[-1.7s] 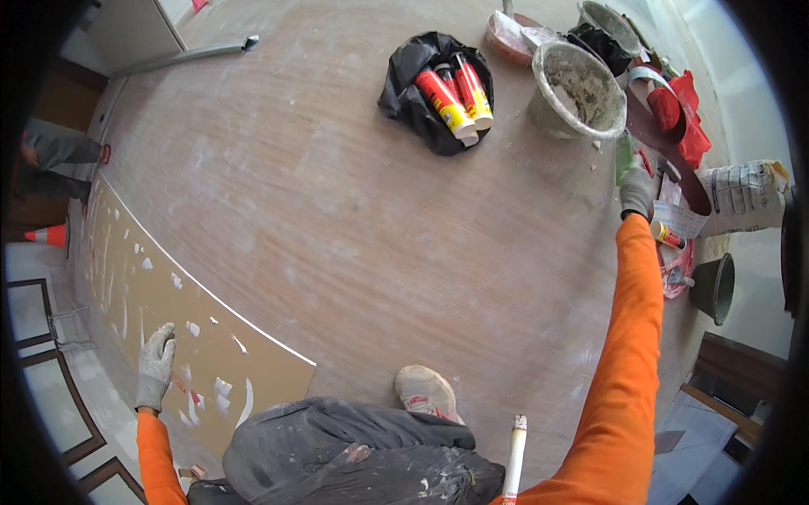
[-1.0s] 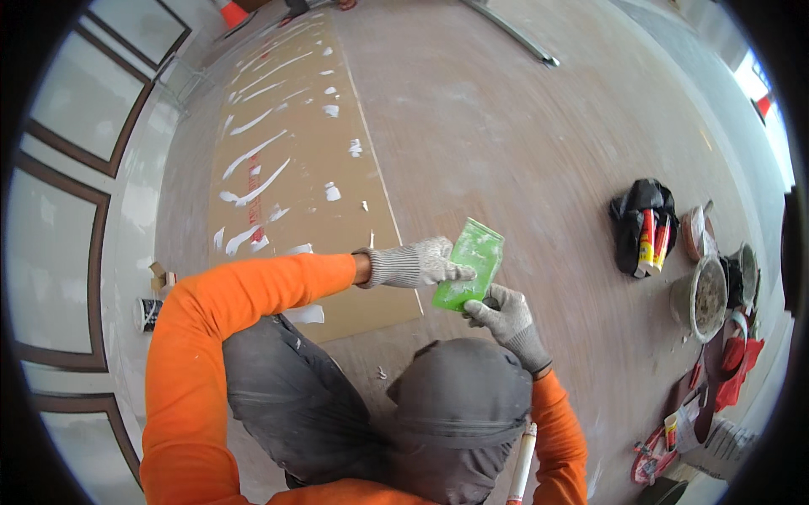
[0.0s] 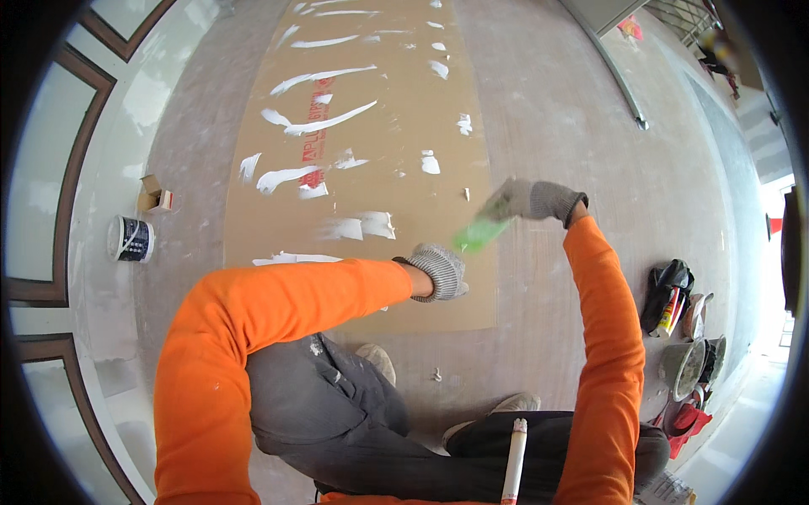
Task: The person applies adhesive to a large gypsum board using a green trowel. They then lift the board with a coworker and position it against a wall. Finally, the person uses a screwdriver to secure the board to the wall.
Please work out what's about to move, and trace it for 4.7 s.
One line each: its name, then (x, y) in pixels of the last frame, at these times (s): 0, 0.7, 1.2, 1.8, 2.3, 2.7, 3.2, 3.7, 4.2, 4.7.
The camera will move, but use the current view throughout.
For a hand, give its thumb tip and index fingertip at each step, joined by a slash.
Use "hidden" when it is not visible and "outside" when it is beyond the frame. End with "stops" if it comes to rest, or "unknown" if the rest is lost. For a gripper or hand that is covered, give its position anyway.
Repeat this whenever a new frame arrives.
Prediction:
green plastic scraper: (482, 231) (470, 283) (478, 163) (445, 247) (518, 277) (665, 304) (614, 372) (629, 416) hidden hidden
left hand: (466, 288)/(442, 275) (454, 363)/(437, 348) (451, 368)/(437, 353) (453, 378)/(440, 362) (461, 378)/(442, 360) (622, 271)/(609, 258) (526, 306)/(509, 303) (295, 276)/(299, 283) (229, 297)/(222, 301) (226, 298)/(217, 307)
right hand: (495, 210)/(484, 206) (476, 311)/(468, 293) (483, 182)/(475, 167) (457, 277)/(450, 256) (533, 267)/(528, 262) (678, 304)/(667, 293) (615, 383)/(611, 374) (598, 364)/(584, 362) (495, 318)/(499, 310) (481, 310)/(489, 308)

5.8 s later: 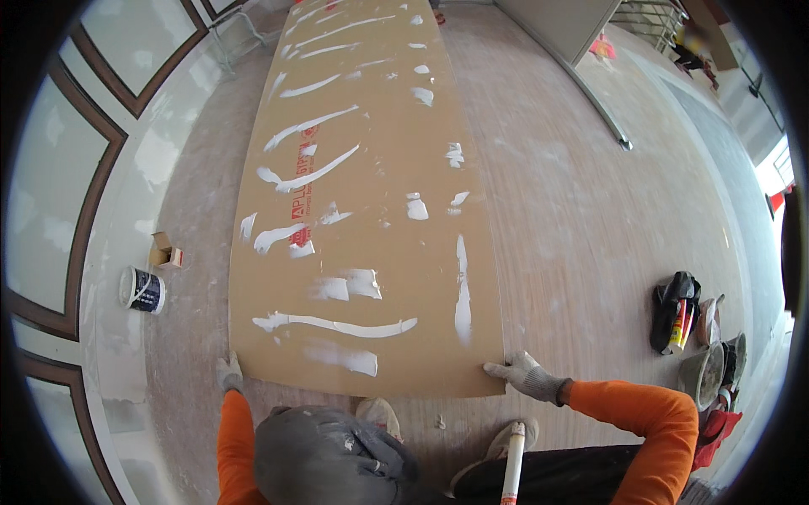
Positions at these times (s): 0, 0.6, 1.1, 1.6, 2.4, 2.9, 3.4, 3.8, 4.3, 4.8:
large gypsum board: (360, 158) (356, 156) (365, 156) (365, 142) (374, 125) (367, 98) (334, 1) outside outside outside
left hand: (237, 346)/(230, 354) (234, 348)/(234, 351) (238, 337)/(242, 345) (231, 322)/(240, 324) (211, 273)/(218, 268) (173, 169)/(182, 167) (130, 79)/(146, 82) (135, 66)/(155, 70) (137, 136)/(152, 141) (148, 294)/(186, 312)
right hand: (491, 367)/(493, 370) (495, 367)/(494, 370) (505, 389)/(508, 390) (495, 361)/(495, 358) (492, 348)/(493, 343) (517, 69)/(512, 61) unknown

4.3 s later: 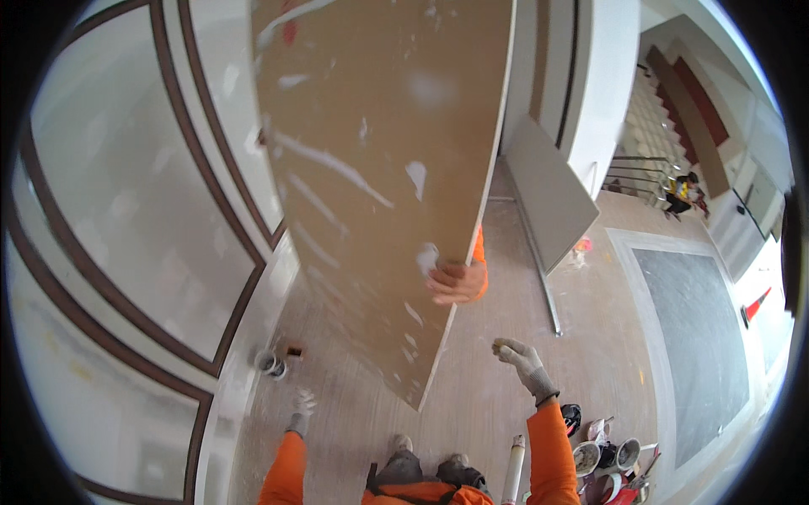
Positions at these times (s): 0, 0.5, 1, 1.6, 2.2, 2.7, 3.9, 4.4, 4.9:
large gypsum board: (379, 177) (379, 177) (379, 177) (379, 177) (379, 177) (379, 177) (379, 177) (240, 85) (242, 86)
left hand: (301, 383)/(310, 384) (385, 470)/(387, 469) (380, 410)/(382, 406) (333, 414)/(334, 416) (357, 320)/(360, 324) (358, 337)/(356, 341) (251, 139)/(240, 145) (238, 136)/(229, 139) (237, 125)/(231, 131)
right hand: (507, 350)/(499, 346) (519, 495)/(517, 501) (505, 421)/(502, 426) (494, 395)/(491, 400) (486, 277)/(486, 282) (454, 254)/(456, 259) (355, 166)/(356, 170) (267, 142)/(272, 137) (273, 147)/(275, 142)

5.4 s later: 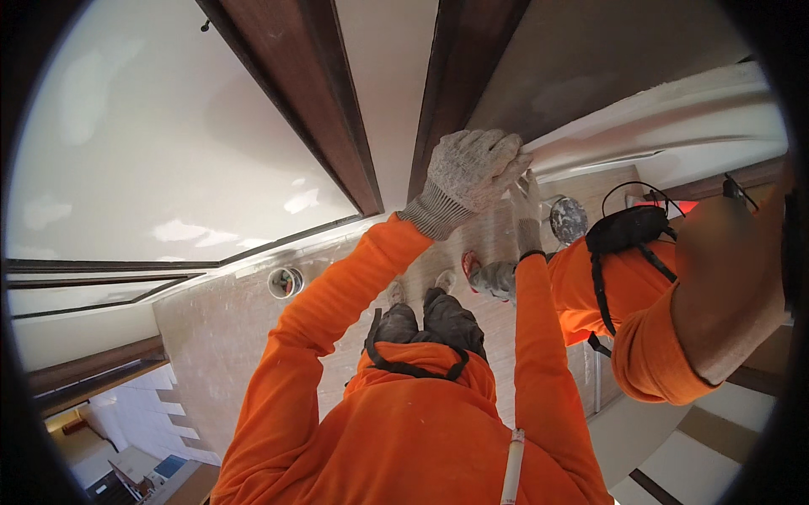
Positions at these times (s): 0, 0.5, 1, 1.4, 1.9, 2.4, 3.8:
large gypsum board: (645, 133) (641, 123) (655, 124) (665, 125) (636, 82) (604, 74) outside
left hand: (530, 165)/(514, 148) (552, 160)/(535, 149) (561, 149)/(551, 134) (551, 142)/(539, 131) (529, 107)/(506, 81) (572, 26)/outside outside
right hand: (513, 184)/(529, 171) (512, 180)/(550, 166) (520, 162)/(560, 153) (516, 164)/(558, 157) (518, 151)/(560, 145) (515, 132)/(557, 125) (478, 185)/(487, 174)

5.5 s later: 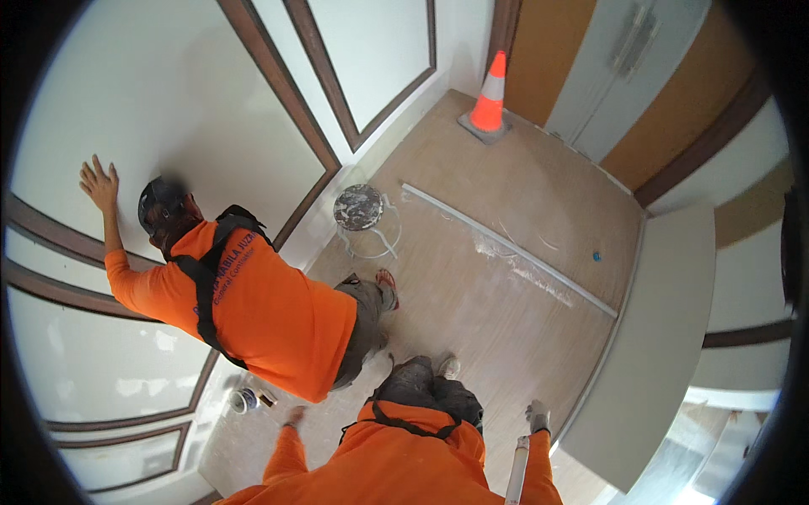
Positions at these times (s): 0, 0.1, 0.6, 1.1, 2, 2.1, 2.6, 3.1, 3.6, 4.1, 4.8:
round paint-spattered metal stool: (360, 211) (360, 211) (360, 211) (365, 223) (368, 228) (366, 224) stops
left hand: (306, 409)/(306, 404) (357, 401)/(362, 400) (420, 321)/(417, 322) (448, 305)/(440, 311) (456, 224)/(454, 228) (450, 229)/(452, 234) (338, 161)/(341, 169) (150, 77)/(136, 73) (95, 52)/(81, 50) unknown
right hand: (535, 401)/(533, 406) (546, 369)/(544, 374) (443, 257)/(446, 260) (383, 217)/(391, 222) (385, 226)/(394, 236) (389, 225)/(397, 230) (350, 130)/(350, 129) (155, 67)/(146, 50) (140, 38)/(143, 21) unknown

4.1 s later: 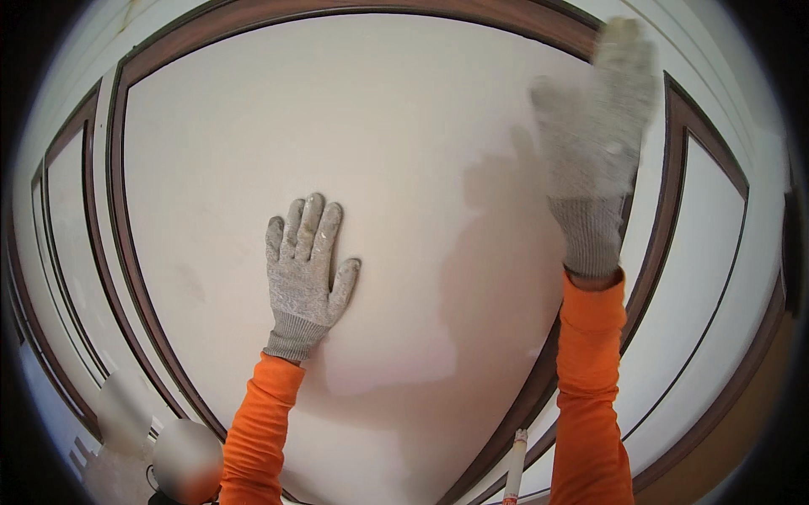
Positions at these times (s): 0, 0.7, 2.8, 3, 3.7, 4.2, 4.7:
left hand: (348, 260)/(330, 205) (378, 172)/(343, 102) (146, 364)/(126, 356) (214, 353)/(177, 342) (242, 396)/(217, 395) (312, 461)/(281, 456) (320, 376)/(280, 362)
right hand: (515, 90)/(586, 38) (432, 70)/outside unknown

